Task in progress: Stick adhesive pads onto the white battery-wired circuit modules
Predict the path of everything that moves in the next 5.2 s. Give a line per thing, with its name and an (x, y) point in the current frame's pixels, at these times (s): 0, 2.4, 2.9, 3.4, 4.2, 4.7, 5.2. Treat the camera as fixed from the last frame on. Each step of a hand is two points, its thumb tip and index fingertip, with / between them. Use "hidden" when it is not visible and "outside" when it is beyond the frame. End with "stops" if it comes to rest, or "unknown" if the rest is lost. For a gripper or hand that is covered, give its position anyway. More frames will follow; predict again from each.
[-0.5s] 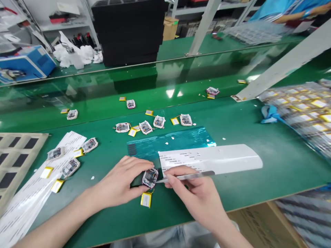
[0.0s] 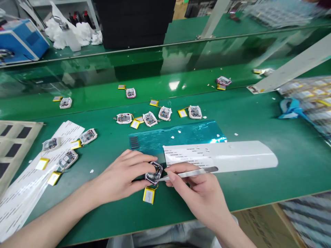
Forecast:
metal tweezers: (189, 174) hidden hidden (196, 168) (207, 172) (196, 189) (207, 190)
pink-edged circuit module with battery: (154, 173) (37, 93) (39, 100) stops
pink-edged circuit module with battery: (131, 93) (131, 93) (131, 93) (117, 89) (151, 175) (149, 175) (145, 174)
left hand: (152, 180)/(155, 174) (61, 101)/(54, 97) (109, 110)/(103, 108) (118, 94)/(114, 89) (141, 176)/(150, 167) (145, 184)/(143, 159) (129, 175)/(157, 162)

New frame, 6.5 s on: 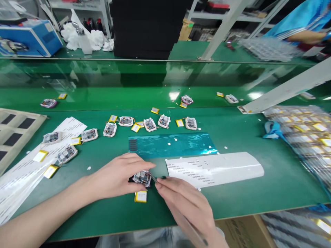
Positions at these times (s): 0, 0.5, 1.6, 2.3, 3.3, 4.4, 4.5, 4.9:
metal tweezers: (178, 216) (184, 193) (182, 196) (182, 197) (201, 187) (236, 167) (248, 162) (232, 153)
left hand: (146, 184)/(155, 170) (148, 185)/(151, 176) (149, 186)/(149, 178) (149, 187)/(150, 178) (147, 185)/(148, 175) (140, 184)/(145, 178) (137, 186)/(144, 176) (199, 205)/(203, 183)
right hand: (165, 192)/(153, 186) (165, 182)/(155, 183) (164, 186)/(154, 186) (164, 184)/(155, 185) (178, 176)/(174, 171) (217, 163)/(207, 169) (225, 159)/(215, 166) (226, 155)/(213, 155)

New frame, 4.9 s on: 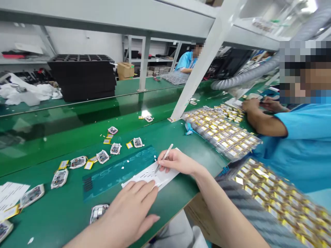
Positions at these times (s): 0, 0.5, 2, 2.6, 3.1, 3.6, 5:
metal tweezers: (164, 158) (164, 154) (127, 193) (124, 189) (179, 165) (170, 185) (106, 166)
left hand: (157, 215)/(157, 192) (151, 204)/(155, 184) (97, 222)/(101, 209) (100, 220)/(100, 217) (98, 225)/(103, 216) (87, 227)/(103, 215) (91, 200)/(97, 193)
right hand: (158, 162)/(158, 163) (157, 158)/(156, 160) (109, 199)/(106, 205) (108, 195)/(111, 199) (165, 163)/(168, 163) (160, 179)/(155, 180) (91, 177)/(100, 176)

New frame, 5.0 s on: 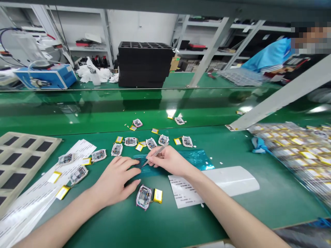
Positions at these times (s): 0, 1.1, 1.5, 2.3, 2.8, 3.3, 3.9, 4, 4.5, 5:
metal tweezers: (156, 154) (180, 195) (175, 196) (172, 195) (171, 195) (171, 198) (166, 201) (167, 200) (196, 199) (188, 195)
pink-edged circuit module with battery: (144, 197) (143, 198) (144, 198) (144, 198) (144, 197) (144, 196) (145, 196) (146, 196) (137, 166) (88, 111)
left hand: (137, 178)/(141, 174) (137, 206)/(143, 200) (140, 206)/(140, 207) (140, 206)/(141, 210) (141, 206)/(140, 211) (140, 206)/(141, 208) (139, 208)/(138, 208) (139, 207)/(137, 208) (130, 168)/(135, 157) (100, 118)/(98, 112)
right hand: (143, 159)/(147, 161) (161, 195)/(162, 199) (155, 196)/(154, 201) (155, 195)/(153, 203) (153, 195)/(153, 203) (155, 197)/(151, 203) (152, 199)/(145, 206) (154, 198)/(147, 206) (180, 188)/(173, 190) (181, 188)/(167, 188)

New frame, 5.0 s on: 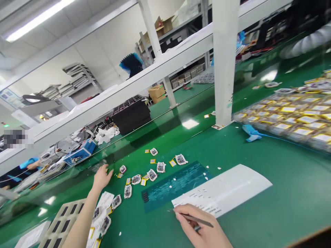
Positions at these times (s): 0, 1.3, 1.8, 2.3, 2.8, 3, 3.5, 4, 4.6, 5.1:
metal tweezers: (191, 218) hidden hidden (196, 215) (195, 218) (195, 229) outside outside (196, 245) (195, 245)
pink-edged circuit module with battery: (105, 167) hidden (95, 185) stops
pink-edged circuit module with battery: (123, 169) (99, 174) (105, 178) (113, 181) (120, 185) stops
white circuit module with battery: (154, 152) (154, 152) (154, 152) (142, 158) (155, 222) (159, 220) (163, 226) (164, 226) (166, 233) (166, 233)
left hand: (115, 168)/(113, 164) (107, 169)/(105, 167) (132, 169)/(131, 164) (146, 156)/(143, 152) (151, 230)/(158, 222) (168, 235)/(163, 216) (171, 240)/(173, 232) (170, 239)/(174, 235) (176, 243)/(171, 228) (172, 240)/(172, 231)

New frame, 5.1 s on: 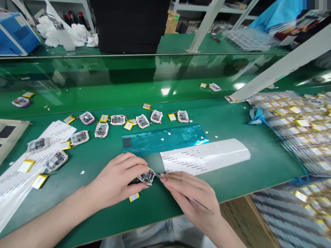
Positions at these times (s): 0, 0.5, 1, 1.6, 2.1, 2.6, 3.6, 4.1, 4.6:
metal tweezers: (184, 194) (186, 196) (191, 198) (190, 203) (192, 201) (201, 194) (215, 174) (220, 139) (224, 139)
left hand: (148, 181)/(149, 174) (149, 180)/(152, 174) (152, 181)/(153, 174) (151, 183)/(152, 175) (151, 182)/(152, 175) (150, 181)/(152, 175) (147, 180)/(150, 176) (140, 177)/(144, 173) (187, 180)/(190, 166)
right hand: (169, 183)/(157, 183) (172, 186)/(162, 185) (173, 185)/(162, 184) (177, 188)/(162, 187) (175, 187)/(163, 185) (178, 182)/(171, 181) (196, 168)/(191, 165) (209, 142)/(201, 144) (213, 139)/(206, 144)

